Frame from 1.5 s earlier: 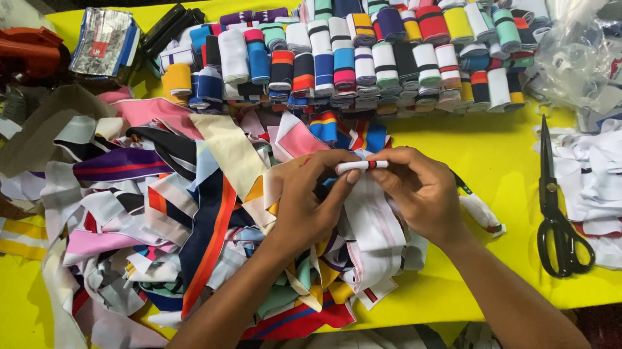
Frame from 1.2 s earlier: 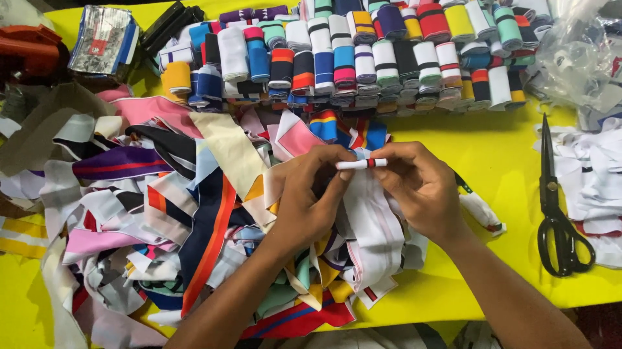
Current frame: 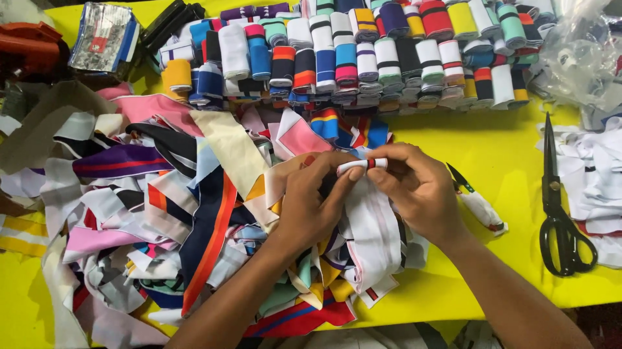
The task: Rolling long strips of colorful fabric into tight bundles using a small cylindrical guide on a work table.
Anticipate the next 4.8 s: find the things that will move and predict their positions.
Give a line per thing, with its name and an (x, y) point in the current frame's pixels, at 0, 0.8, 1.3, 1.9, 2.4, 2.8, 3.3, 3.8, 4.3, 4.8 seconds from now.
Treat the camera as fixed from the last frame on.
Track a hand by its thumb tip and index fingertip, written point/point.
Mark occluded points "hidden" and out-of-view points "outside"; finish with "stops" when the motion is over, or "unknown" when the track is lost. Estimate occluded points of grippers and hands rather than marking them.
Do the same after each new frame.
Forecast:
left hand: (359, 171)/(362, 159) (358, 173)/(362, 152) (356, 171)/(359, 148) (366, 181)/(355, 133) (350, 172)/(356, 157) (339, 170)/(360, 156) (359, 173)/(362, 156) (358, 171)/(362, 155) (353, 172)/(355, 154) (351, 172)/(355, 162)
right hand: (375, 172)/(371, 158) (376, 176)/(374, 157) (377, 174)/(374, 153) (377, 172)/(371, 157) (381, 175)/(374, 157) (386, 178)/(372, 163) (378, 173)/(373, 151) stops

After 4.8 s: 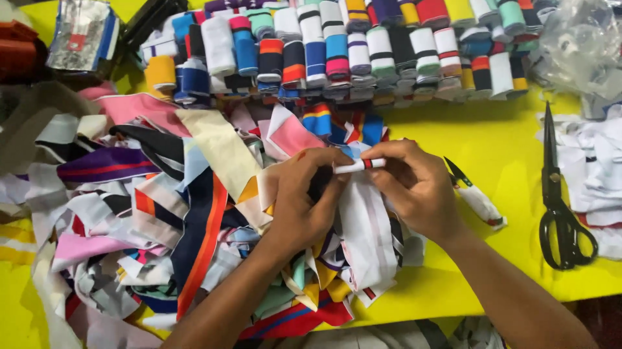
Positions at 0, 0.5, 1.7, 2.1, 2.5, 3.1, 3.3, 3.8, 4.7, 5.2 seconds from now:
left hand: (344, 173)/(348, 164) (333, 171)/(357, 168) (346, 169)/(350, 152) (341, 169)/(350, 154) (346, 173)/(348, 148) (348, 165)/(353, 149) (346, 167)/(354, 152) stops
right hand: (370, 174)/(367, 158) (376, 175)/(368, 166) (371, 168)/(366, 153) (376, 168)/(368, 153) (381, 170)/(368, 157) (372, 159)/(361, 143) (374, 164)/(363, 151) (370, 168)/(366, 157) (370, 170)/(366, 156) (376, 173)/(369, 157)

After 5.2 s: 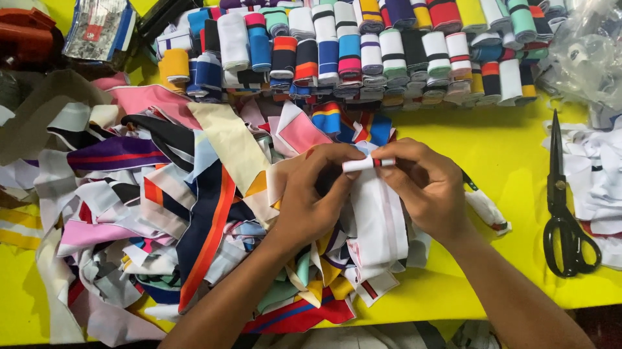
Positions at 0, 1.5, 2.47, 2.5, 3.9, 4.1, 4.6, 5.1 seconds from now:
left hand: (353, 168)/(362, 150) (360, 165)/(364, 147) (356, 166)/(362, 145) (356, 166)/(362, 145) (364, 168)/(360, 138) (368, 175)/(358, 141) (357, 165)/(358, 145) (358, 168)/(365, 147)

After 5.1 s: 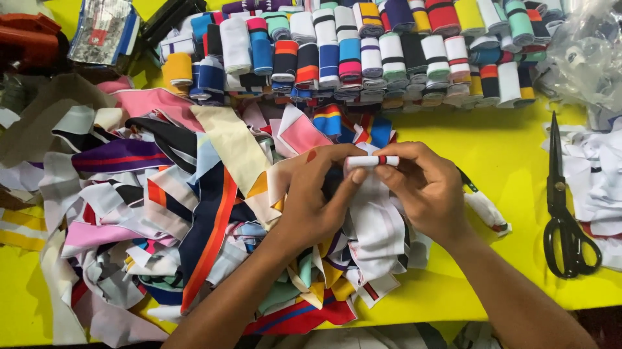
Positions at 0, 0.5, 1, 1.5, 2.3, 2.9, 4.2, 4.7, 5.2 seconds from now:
white fabric strip with red and black stripe: (371, 162) (370, 168) (370, 162) (365, 164) (365, 165) (371, 166) (361, 176) (363, 172) (360, 178)
left hand: (359, 169)/(366, 149) (352, 176)/(365, 156) (361, 171)/(366, 152) (355, 169)/(362, 150) (357, 172)/(369, 153) (369, 178)/(360, 152) (353, 178)/(355, 163) (354, 178)/(357, 161) (354, 180)/(354, 158)
right hand: (384, 171)/(380, 156) (391, 176)/(383, 159) (383, 169)/(380, 149) (380, 178)/(378, 154) (379, 171)/(378, 153) (385, 180)/(384, 153) (374, 181)/(370, 169) (375, 180)/(371, 164) (378, 186)/(370, 174)

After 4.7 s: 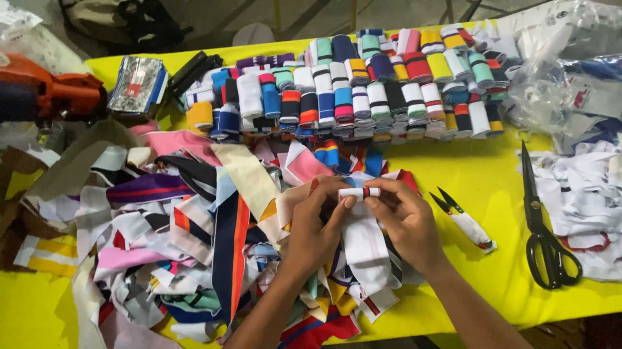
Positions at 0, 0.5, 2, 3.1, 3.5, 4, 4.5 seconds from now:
white fabric strip with red and black stripe: (359, 194) (356, 198) (361, 195) (367, 193) (370, 195) (371, 174) (359, 176)
left hand: (351, 199)/(353, 185) (351, 200)/(350, 182) (349, 200)/(354, 183) (358, 203)/(358, 183) (358, 201)/(361, 186) (360, 182)/(360, 168) (350, 178)/(352, 163)
right hand: (369, 201)/(366, 187) (372, 206)/(365, 195) (374, 203)/(370, 187) (383, 201)/(377, 186) (385, 201)/(375, 188) (386, 180)/(380, 165) (372, 182)/(367, 167)

